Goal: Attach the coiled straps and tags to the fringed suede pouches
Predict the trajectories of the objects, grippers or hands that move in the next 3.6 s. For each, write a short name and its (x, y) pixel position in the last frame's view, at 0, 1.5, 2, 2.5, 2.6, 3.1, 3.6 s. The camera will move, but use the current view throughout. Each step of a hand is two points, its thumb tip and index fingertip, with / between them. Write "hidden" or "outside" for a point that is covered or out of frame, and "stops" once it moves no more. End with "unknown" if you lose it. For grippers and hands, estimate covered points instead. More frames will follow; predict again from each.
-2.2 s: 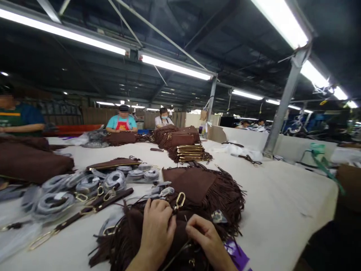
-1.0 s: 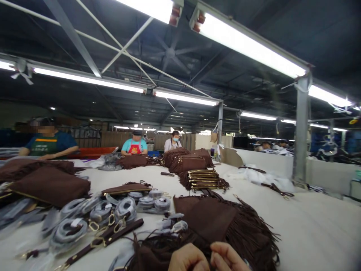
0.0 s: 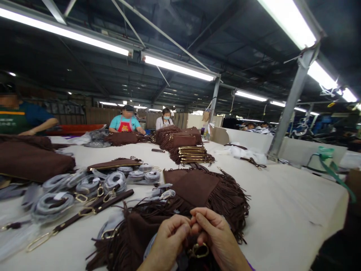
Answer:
brown fringed suede pouch: (144, 237) (144, 237) (144, 237) (162, 264) (162, 268) outside outside
coiled strap in grey wrap: (155, 250) (155, 250) (155, 250) (169, 269) (169, 270) outside hidden
left hand: (193, 224)/(190, 238) (186, 232)/(189, 245) (184, 237)/(188, 250) (148, 247)/(157, 252) outside/(155, 262) outside (146, 235)/(146, 249)
right hand: (196, 214)/(190, 215) (191, 228)/(190, 240) (191, 235)/(187, 247) outside/(157, 267) outside/(162, 270) outside/(223, 257) unknown

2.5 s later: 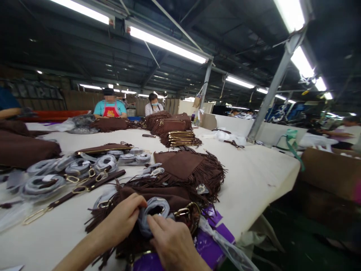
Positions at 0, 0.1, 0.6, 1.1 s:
brown fringed suede pouch: (148, 211) (147, 213) (143, 224) (159, 234)
coiled strap in grey wrap: (154, 215) (154, 216) (192, 213) hidden
left hand: (138, 209)/(147, 212) (135, 227)/(145, 219) (130, 228)/(139, 227) (136, 198)/(136, 209)
right hand: (153, 234)/(147, 222) (155, 228)/(152, 225) (207, 219)/(198, 208) unknown

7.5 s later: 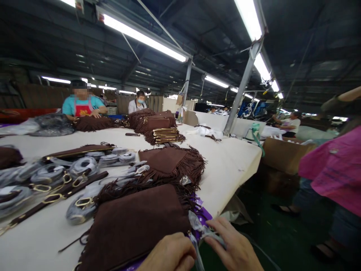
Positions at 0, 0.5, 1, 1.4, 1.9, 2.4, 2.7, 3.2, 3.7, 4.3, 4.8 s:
plastic-wrapped wrist strap with gold clasp: (203, 235) (196, 230) (182, 233) (182, 234) (182, 234) (179, 233) (179, 238) (182, 236) (182, 233) (184, 233) hidden
brown paper hang tag with string: hidden hidden hidden hidden (202, 249) (197, 238) (193, 238) (195, 249) (207, 255) (206, 258) hidden
left hand: (188, 263)/outside (189, 217)/(194, 238) (192, 226)/(189, 235) (188, 231)/(186, 238) (188, 221)/(186, 233) (186, 223)/(181, 223) (186, 220)/(185, 230) (183, 219)/(178, 228) (186, 221)/(179, 228) (185, 226)/(179, 227) unknown
right hand: (210, 237)/(203, 226) (203, 244)/(202, 242) unknown

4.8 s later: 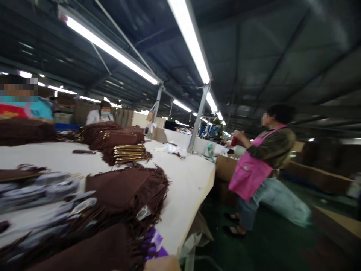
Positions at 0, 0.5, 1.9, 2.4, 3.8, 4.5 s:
brown paper hang tag with string: hidden hidden outside outside (131, 266) (135, 261)
right hand: outside outside outside (137, 269)/outside (146, 268)/(139, 248) (142, 262)/(142, 266)

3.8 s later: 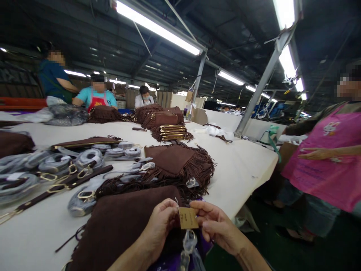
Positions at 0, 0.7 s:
left hand: (180, 213)/(175, 213) (177, 203)/(175, 211)
right hand: (202, 224)/(192, 207) (196, 218)/(194, 221)

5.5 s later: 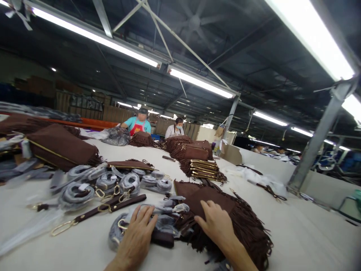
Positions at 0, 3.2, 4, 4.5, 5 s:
brown fringed suede pouch: (209, 205) (143, 220) stops
long clear plastic sleeve: (31, 232) (6, 239) (32, 223) outside outside
thin clear plastic fastener: hidden hidden hidden (144, 208) (164, 218)
left hand: (144, 228)/(159, 217) outside/(5, 246) (12, 233)/(11, 243) (41, 227)/(53, 217) (129, 257)/outside
right hand: (203, 214)/(202, 208) (86, 261)/(82, 269) (80, 195)/(77, 204) (144, 196)/(143, 207) outside

